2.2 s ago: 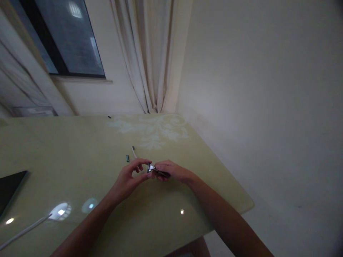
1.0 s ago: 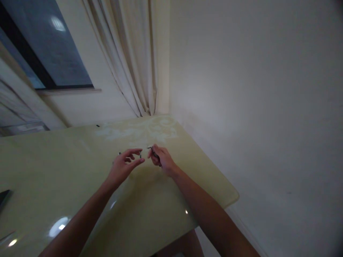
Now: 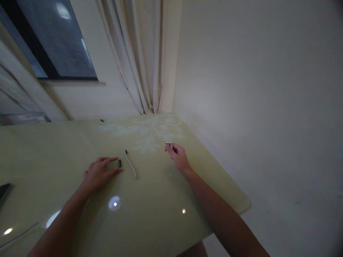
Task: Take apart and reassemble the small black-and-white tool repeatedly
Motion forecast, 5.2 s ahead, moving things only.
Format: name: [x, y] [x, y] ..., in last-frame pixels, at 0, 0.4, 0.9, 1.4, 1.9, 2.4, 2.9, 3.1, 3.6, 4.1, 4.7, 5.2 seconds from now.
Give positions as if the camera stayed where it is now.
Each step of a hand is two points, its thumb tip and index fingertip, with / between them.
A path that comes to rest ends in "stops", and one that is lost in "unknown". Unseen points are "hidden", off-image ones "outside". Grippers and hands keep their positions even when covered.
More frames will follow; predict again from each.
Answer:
black-and-white razor handle: [172, 147] [179, 152] [182, 150] [167, 156] [159, 164] [157, 163] [161, 164] [159, 173] [158, 177] [155, 169] stops
small razor blade cartridge: [120, 163] [119, 164] [119, 164] [139, 169] [146, 171] [147, 170] [148, 168] [144, 170] [144, 173] [140, 166] stops
left hand: [119, 166]/[115, 160] [121, 164]/[119, 162] [121, 164]/[119, 162] [143, 173]/[141, 163] [148, 177]/[147, 166] [140, 168]/[142, 161] [139, 165]/[141, 163] [146, 165]/[150, 171] [148, 173]/[153, 170] [143, 172]/[145, 161] [145, 173]/[146, 162] [146, 174]/[146, 162]
right hand: [168, 144]/[168, 151] [173, 154]/[176, 154] [176, 150]/[179, 154] [159, 156]/[160, 162] [149, 169]/[150, 172] [150, 169]/[149, 173] [148, 169]/[151, 169] [149, 176]/[148, 170] [150, 177]/[146, 170] [151, 171]/[147, 171] stops

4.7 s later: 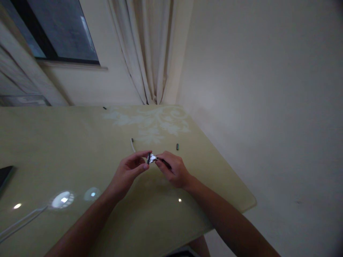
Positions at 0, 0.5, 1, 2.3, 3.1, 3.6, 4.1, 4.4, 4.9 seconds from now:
black-and-white razor handle: [162, 161] [163, 163] [162, 163] [165, 158] [186, 147] [189, 149] stops
small razor blade cartridge: [177, 146] [177, 146] [177, 146] [177, 146] [177, 146] [176, 146] [175, 145] [158, 157] [154, 162]
small razor blade cartridge: [148, 158] [149, 160] [149, 161] [152, 157] [182, 139] stops
white toothbrush with dark bristles: [133, 148] [133, 148] [133, 148] [133, 148] [135, 152] [176, 145] [193, 141] [175, 145] [165, 153]
left hand: [150, 164]/[150, 153] [151, 166]/[151, 154] [152, 166]/[152, 155] [150, 162]/[150, 152] [138, 158]/[132, 167] [166, 157]/[163, 164] [173, 149]/[173, 144] [159, 159]/[155, 152] [156, 165]/[151, 159]
right hand: [156, 163]/[152, 162] [156, 164]/[152, 163] [155, 164]/[152, 166] [158, 159]/[157, 159] [183, 140]/[184, 143] [170, 138]/[167, 145] [185, 130]/[181, 137] [163, 144]/[162, 149] [155, 160]/[156, 163]

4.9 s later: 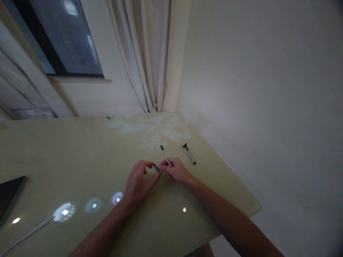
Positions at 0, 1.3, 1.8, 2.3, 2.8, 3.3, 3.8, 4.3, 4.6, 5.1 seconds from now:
small razor blade cartridge: [156, 168] [160, 173] [152, 166] [150, 164] [152, 165] [150, 162] [153, 165] [153, 166] [150, 164] [153, 167]
white toothbrush with dark bristles: [167, 159] [166, 161] [164, 159] [163, 161] [164, 159] [162, 163] [163, 161] [162, 161] [165, 160] [161, 163]
left hand: [159, 172]/[154, 166] [160, 176]/[160, 165] [154, 170]/[151, 161] [153, 168]/[150, 161] [154, 168]/[151, 161] [153, 167]/[149, 160] [155, 169]/[152, 162] [157, 170]/[154, 162] [154, 167]/[151, 161] [157, 170]/[154, 162]
right hand: [157, 167]/[158, 170] [157, 168]/[160, 171] [165, 160]/[158, 154] [165, 162]/[157, 155] [166, 161]/[158, 155] [165, 163]/[156, 156] [166, 162]/[157, 155] [165, 163]/[156, 157] [168, 160]/[159, 154] [166, 164]/[156, 158]

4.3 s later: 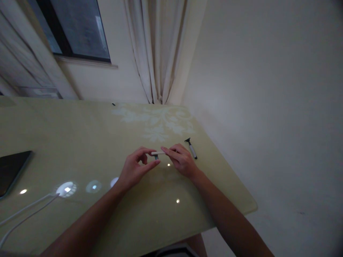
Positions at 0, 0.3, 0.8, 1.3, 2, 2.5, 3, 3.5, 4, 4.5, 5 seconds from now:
small razor blade cartridge: [156, 156] [153, 153] [156, 157] [155, 155] [153, 154] [155, 156] [154, 156] [153, 157] [147, 153] [148, 153] [151, 157]
white toothbrush with dark bristles: [165, 153] [168, 152] [164, 154] [167, 152] [168, 153] [167, 152] [166, 153] [164, 154] [161, 158] [162, 156] [164, 154]
left hand: [159, 161]/[156, 153] [156, 158]/[153, 151] [158, 160]/[156, 152] [157, 159]/[154, 152] [156, 158]/[153, 151] [157, 159]/[155, 152] [156, 159]/[154, 151] [155, 161]/[152, 153] [151, 160]/[149, 152] stops
right hand: [167, 155]/[158, 148] [170, 153]/[162, 146] [168, 155]/[159, 149] [170, 153]/[162, 146] [171, 152]/[162, 146] [170, 154]/[161, 147] [168, 156]/[161, 147] [166, 157]/[158, 150] [163, 159]/[157, 150] stops

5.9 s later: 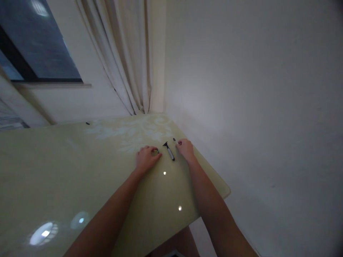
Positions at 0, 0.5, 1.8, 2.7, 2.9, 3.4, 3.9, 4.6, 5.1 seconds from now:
black-and-white razor handle: [170, 153] [170, 153] [171, 152] [121, 159] stops
small razor blade cartridge: [158, 151] [158, 153] [136, 160] [106, 164] [105, 163] [106, 162] [106, 162] [105, 162] [102, 164]
small razor blade cartridge: [165, 144] [165, 144] [166, 143] [117, 151] stops
white toothbrush with dark bristles: [178, 146] [176, 146] hidden [183, 149] [183, 149] [174, 148] [133, 153] [131, 155] [130, 158]
left hand: [160, 153]/[157, 150] [158, 155]/[156, 150] [137, 161]/[136, 158] [115, 164]/[115, 160] [114, 163]/[115, 158] [114, 160]/[115, 157] [112, 163]/[113, 159] [111, 163]/[111, 160] [108, 161]/[109, 161]
right hand: [178, 145]/[178, 145] [177, 146]/[176, 145] [169, 143]/[171, 145] [125, 155]/[126, 154] [131, 151]/[134, 149] [176, 148]/[173, 146] [137, 155]/[134, 153] [135, 158]/[132, 153] [137, 155]/[137, 154]

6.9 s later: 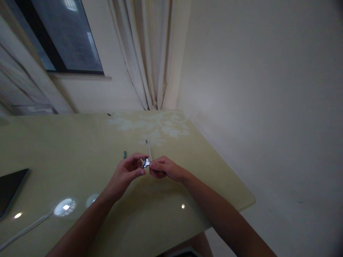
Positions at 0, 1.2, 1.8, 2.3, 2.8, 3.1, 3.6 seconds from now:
black-and-white razor handle: [152, 165] [152, 166] [160, 158] [188, 141] [188, 141] [182, 144] [172, 148]
small razor blade cartridge: [125, 154] [125, 154] [125, 154] [125, 154] [125, 154] [125, 154] [137, 153]
small razor blade cartridge: [144, 163] [143, 164] [143, 162] [173, 149] [174, 149] hidden hidden
left hand: [147, 170]/[147, 158] [146, 171]/[146, 158] [147, 168]/[146, 157] [175, 153]/[173, 149] [162, 156]/[159, 147] [122, 158]/[118, 149] [138, 156]/[136, 150]
right hand: [150, 165]/[156, 176] [150, 165]/[153, 179] [158, 154]/[155, 168] [188, 126]/[179, 137] [188, 126]/[179, 136] [181, 130]/[174, 141] [164, 144]/[163, 151]

